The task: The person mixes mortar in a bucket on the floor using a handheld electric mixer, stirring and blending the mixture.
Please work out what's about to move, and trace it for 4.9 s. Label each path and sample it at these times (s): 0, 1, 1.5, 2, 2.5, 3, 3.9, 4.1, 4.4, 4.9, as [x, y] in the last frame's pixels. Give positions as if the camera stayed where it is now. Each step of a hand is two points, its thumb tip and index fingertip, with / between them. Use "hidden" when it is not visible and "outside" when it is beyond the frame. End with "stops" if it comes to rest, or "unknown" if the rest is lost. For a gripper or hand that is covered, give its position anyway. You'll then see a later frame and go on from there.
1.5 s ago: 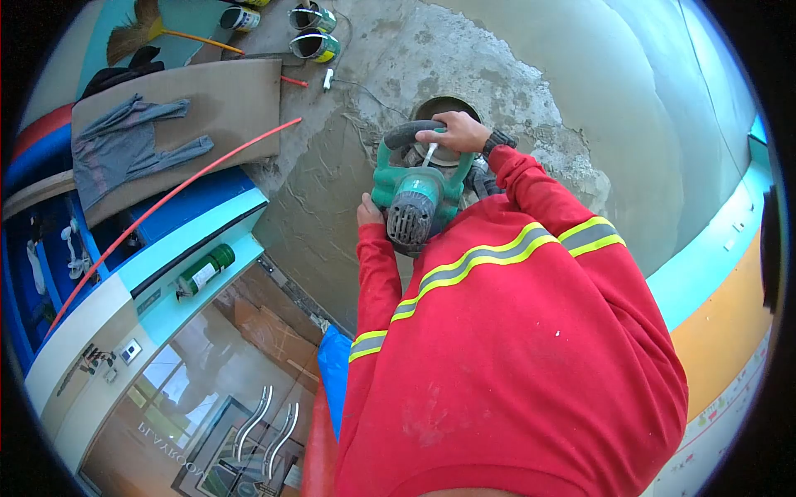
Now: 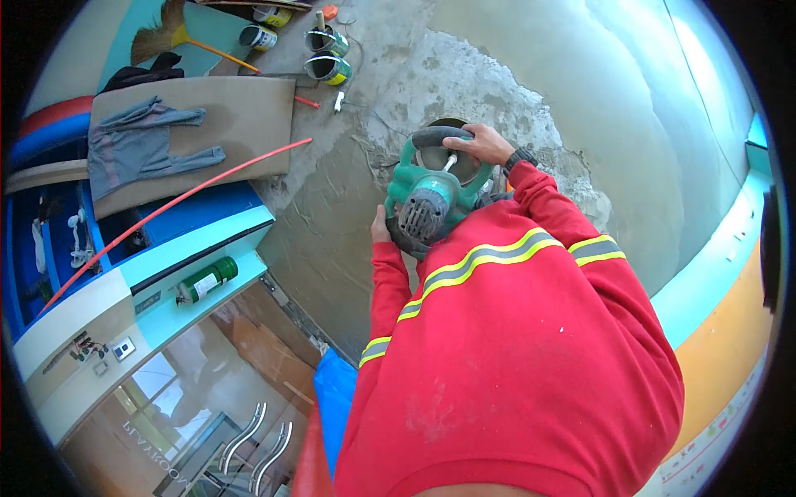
green electric mortar mixer: [430, 196] [428, 188] [429, 184] [438, 181] [436, 183] [438, 178] [444, 182] [441, 185] stops
left hand: [377, 205]/[394, 206] [372, 207]/[393, 202] [376, 203]/[398, 197] [380, 200]/[398, 203] [376, 201]/[395, 202] [396, 225]/[401, 229] [396, 218]/[402, 220] [384, 205]/[402, 201] [382, 203]/[403, 201] [387, 207]/[397, 204]
right hand: [449, 143]/[457, 142] [449, 137]/[457, 136] [452, 135]/[461, 133] [468, 140]/[471, 141] [467, 142]/[473, 141] [473, 139]/[479, 139] [485, 145]/[488, 144] [483, 146]/[487, 145] [479, 147]/[477, 143] [479, 146]/[476, 142]

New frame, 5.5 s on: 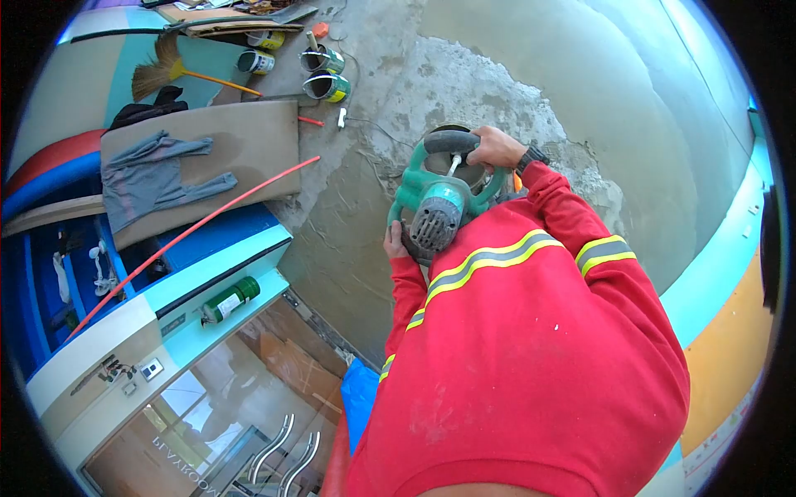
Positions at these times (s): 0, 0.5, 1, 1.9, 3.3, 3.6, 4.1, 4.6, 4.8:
green electric mortar mixer: [442, 201] [445, 196] [450, 190] [447, 178] [448, 180] [446, 179] [436, 173] [439, 174] [444, 173]
left hand: [392, 222]/[402, 219] [396, 218]/[402, 218] [403, 205]/[405, 210] [412, 198]/[410, 200] [402, 168]/[411, 187] [402, 166]/[412, 186] [396, 162]/[405, 179] [396, 161]/[406, 180] [401, 157]/[407, 178]
right hand: [474, 159]/[471, 154] [480, 158]/[472, 148] [491, 155]/[489, 146] [429, 141]/[446, 138] [427, 136]/[442, 129] [425, 135]/[440, 129] [414, 134]/[426, 127] [419, 132]/[433, 127] [425, 128]/[442, 125]

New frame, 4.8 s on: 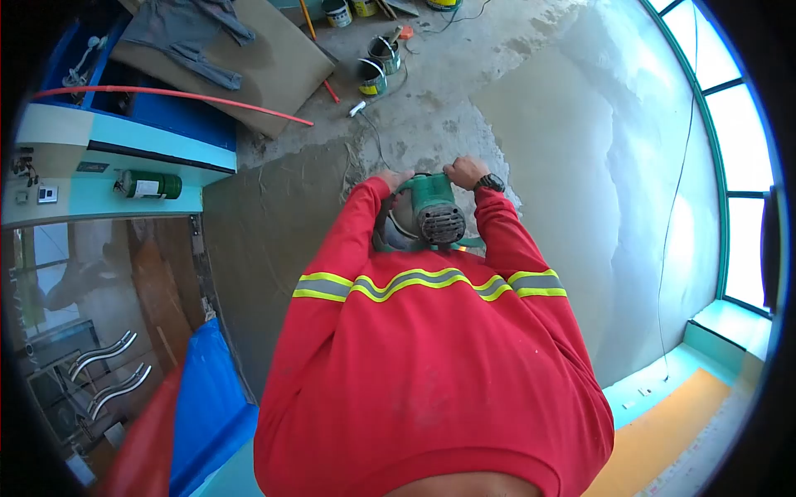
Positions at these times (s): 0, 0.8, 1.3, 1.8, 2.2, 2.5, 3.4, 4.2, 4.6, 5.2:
green electric mortar mixer: [433, 207] [446, 215] [441, 216] [438, 215] [443, 208] [442, 182] [441, 177] [435, 191] [444, 207] [435, 204]
left hand: [412, 172]/[401, 191] [428, 170]/[414, 189] [418, 174]/[415, 195] [392, 233]/[394, 231] [395, 221]/[395, 222] [397, 194]/[394, 199] [395, 183]/[392, 187] [389, 194]/[386, 195] [398, 198]/[396, 197] [388, 203]/[385, 201]
right hand: [447, 166]/[458, 173] [470, 189]/[473, 186] [465, 190]/[468, 193] [459, 182]/[465, 185] [481, 209]/[496, 203] [484, 196]/[493, 196] [471, 215]/[480, 206] [469, 227]/[476, 222] [466, 254]/[474, 247] [466, 246]/[475, 238]

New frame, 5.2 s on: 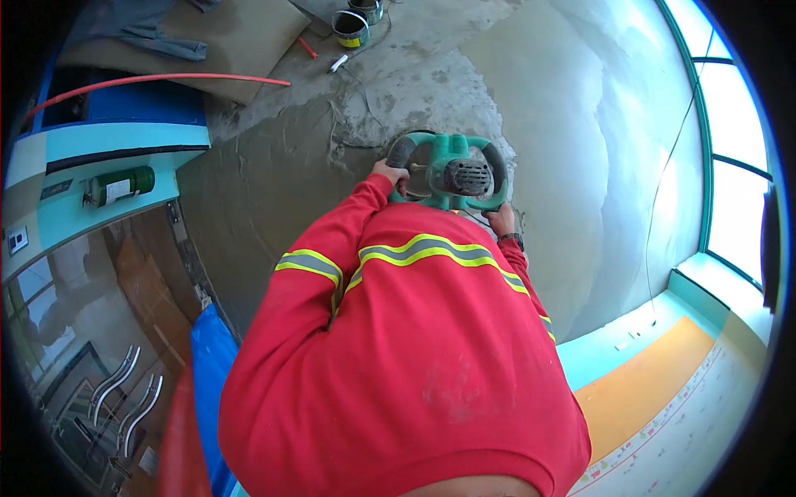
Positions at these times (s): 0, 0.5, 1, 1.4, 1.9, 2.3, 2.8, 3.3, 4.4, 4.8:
left hand: [406, 174]/[402, 171] [403, 175]/[399, 172] [400, 177]/[397, 178] [401, 182]/[399, 181] [396, 182]/[393, 180] [378, 155]/[391, 166] [366, 178]/[362, 185] [370, 180]/[366, 185] [413, 164]/[410, 159] [405, 170]/[404, 164]
right hand: [485, 212]/[493, 203] [484, 206]/[493, 195] [485, 201]/[492, 190] [483, 211]/[489, 205] [482, 206]/[489, 198] [480, 210]/[486, 203] [481, 210]/[488, 204] [484, 211]/[489, 204] [483, 226]/[488, 222] [483, 202]/[485, 211]

